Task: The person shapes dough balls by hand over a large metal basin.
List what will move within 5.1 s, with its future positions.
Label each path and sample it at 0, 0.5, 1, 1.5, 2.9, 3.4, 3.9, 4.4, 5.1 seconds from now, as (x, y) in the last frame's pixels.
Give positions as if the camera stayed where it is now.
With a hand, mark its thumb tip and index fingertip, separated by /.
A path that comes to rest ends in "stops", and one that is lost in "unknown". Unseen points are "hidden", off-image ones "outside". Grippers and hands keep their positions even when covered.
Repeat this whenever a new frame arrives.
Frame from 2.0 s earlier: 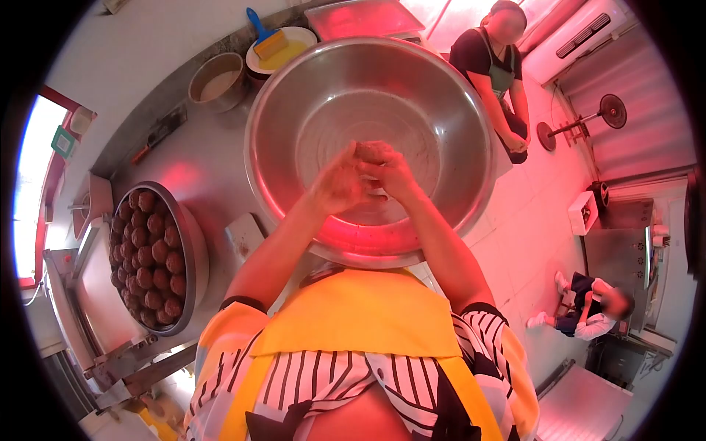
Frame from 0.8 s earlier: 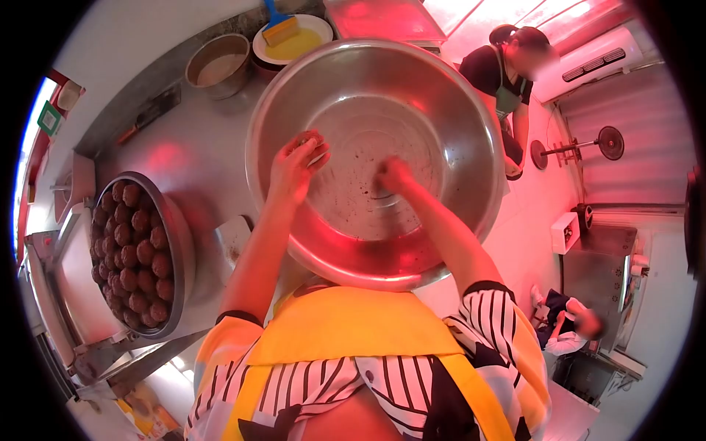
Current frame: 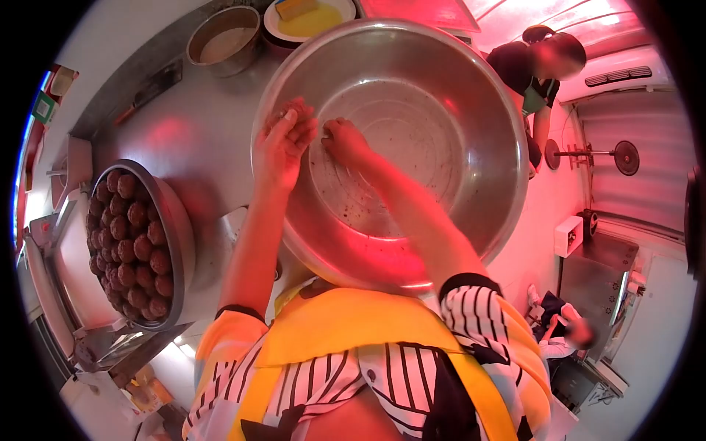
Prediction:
brown dough ball: (297, 114) (305, 113) (310, 123) (307, 123) (307, 123) (307, 129) (313, 132) (356, 167) hidden
left hand: (288, 113)/(296, 103) (297, 112)/(306, 103) (300, 119)/(308, 111) (297, 114)/(306, 107) (307, 118)/(318, 112) (310, 122)/(319, 118) (320, 128)/(327, 124) (356, 177)/(363, 151) (351, 162)/(346, 126)
right hand: (326, 147)/(326, 144) (348, 172)/(346, 163) (434, 173)/(437, 173) (405, 218)/(407, 209) (354, 138)/(352, 131) (364, 214)/(365, 207) (352, 229)/(347, 229) (372, 160)/(358, 163) (350, 225)/(349, 213)

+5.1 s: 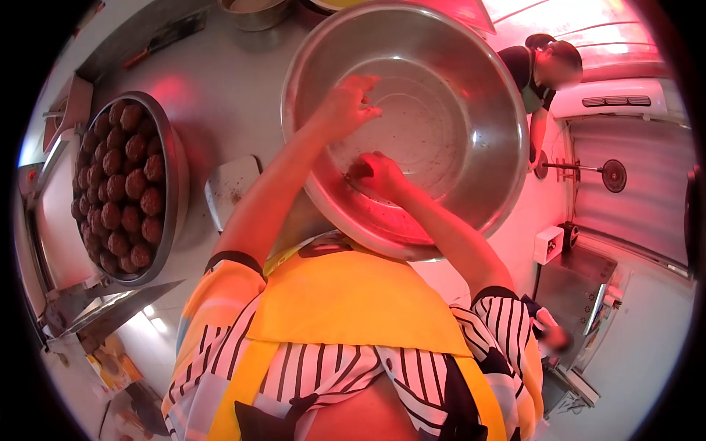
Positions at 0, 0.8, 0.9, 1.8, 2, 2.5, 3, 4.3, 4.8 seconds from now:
left hand: (377, 112)/(378, 79) (379, 110)/(378, 82) (377, 111)/(376, 83) (375, 115)/(376, 89) (376, 115)/(377, 89) (378, 115)/(379, 91) (375, 117)/(376, 93) (374, 119)/(374, 98) (374, 122)/(376, 100)
right hand: (360, 181)/(360, 169) (351, 179)/(347, 175) (351, 181)/(349, 176) (351, 175)/(348, 169) (354, 172)/(353, 167) (364, 180)/(361, 175) (351, 173)/(348, 170) (373, 186)/(368, 182) (369, 179)/(362, 171)

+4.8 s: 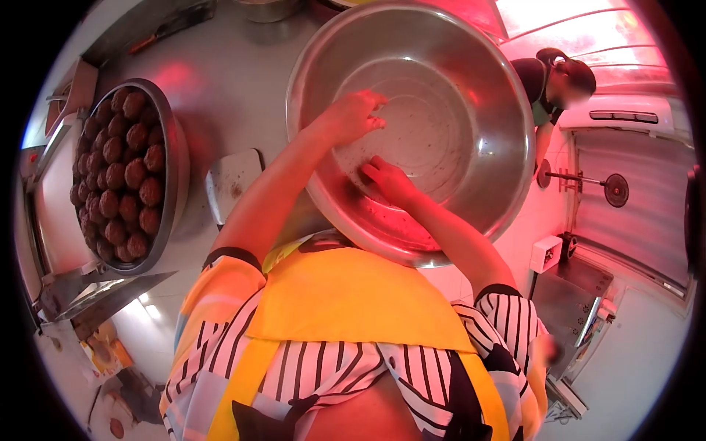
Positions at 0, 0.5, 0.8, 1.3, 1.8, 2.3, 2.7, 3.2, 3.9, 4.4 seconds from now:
left hand: (382, 124)/(384, 102) (381, 124)/(384, 102) (383, 126)/(387, 104) (381, 124)/(383, 104) (381, 125)/(383, 102) (395, 101)/(412, 122) (394, 108)/(393, 130) (393, 100)/(384, 133) (396, 110)/(402, 129) (384, 95)/(409, 124)
right hand: (372, 181)/(365, 173) (367, 189)/(362, 183) (398, 195)/(393, 186) (370, 180)/(366, 174) (360, 181)/(357, 172) (392, 147)/(395, 122) (422, 150)/(432, 134) (415, 151)/(421, 138) (397, 160)/(408, 131) (397, 153)/(406, 127)

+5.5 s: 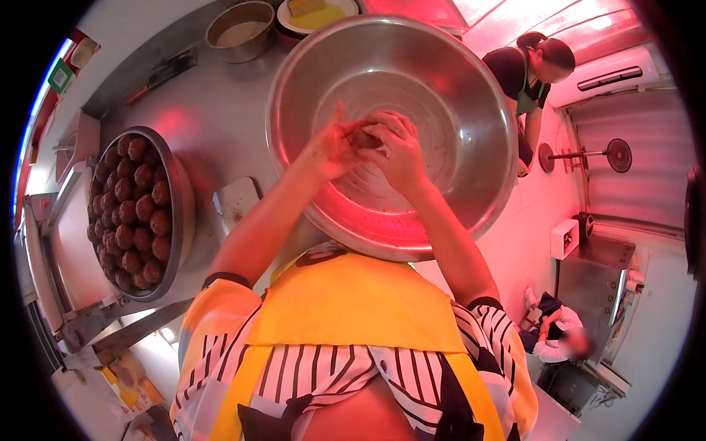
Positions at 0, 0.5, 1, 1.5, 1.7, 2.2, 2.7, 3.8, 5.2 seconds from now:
brown dough ball: (363, 137) (349, 142) (359, 151) (363, 143) (360, 147) (351, 131) (334, 124) (333, 124) (334, 131)
left hand: (342, 101)/(376, 124) (350, 110)/(350, 132) (355, 111)/(381, 132) (341, 104)/(375, 129) (349, 112)/(378, 134) (346, 110)/(357, 121) (326, 107)/(334, 112) (327, 110)/(335, 112) (319, 99)/(340, 117)
right hand: (365, 153)/(367, 131) (373, 161)/(378, 136) (358, 163)/(360, 131) (369, 161)/(370, 131) (363, 164)/(365, 134) (378, 178)/(378, 168) (358, 184)/(359, 183) (356, 155)/(353, 155) (369, 152)/(368, 133)

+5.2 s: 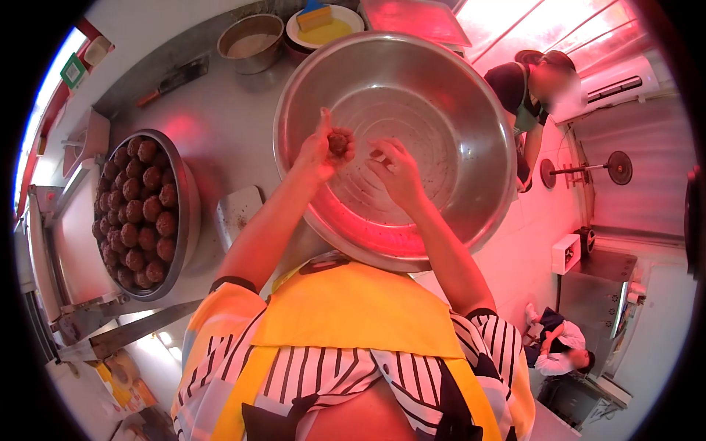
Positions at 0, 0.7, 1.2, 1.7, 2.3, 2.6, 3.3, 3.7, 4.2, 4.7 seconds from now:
brown dough ball: (338, 143) (286, 169) (123, 242) hidden hidden hidden hidden hidden hidden hidden
left hand: (324, 112)/(344, 130) (274, 149)/(287, 155) (83, 248)/(105, 235) (91, 217)/(108, 190) (407, 184)/(416, 158) (386, 138)/(390, 139) (383, 130)/(398, 138) (394, 154)/(379, 123) (209, 260)/(204, 249) (237, 200)/(236, 187)
right hand: (370, 164)/(370, 146) (381, 180)/(376, 152) (385, 169)/(380, 156) (386, 169)/(383, 161) (442, 146)/(401, 148) (447, 142)/(423, 139) (393, 162)/(397, 156) (413, 166)/(422, 134) (392, 175)/(395, 145) (496, 177)/(519, 166)

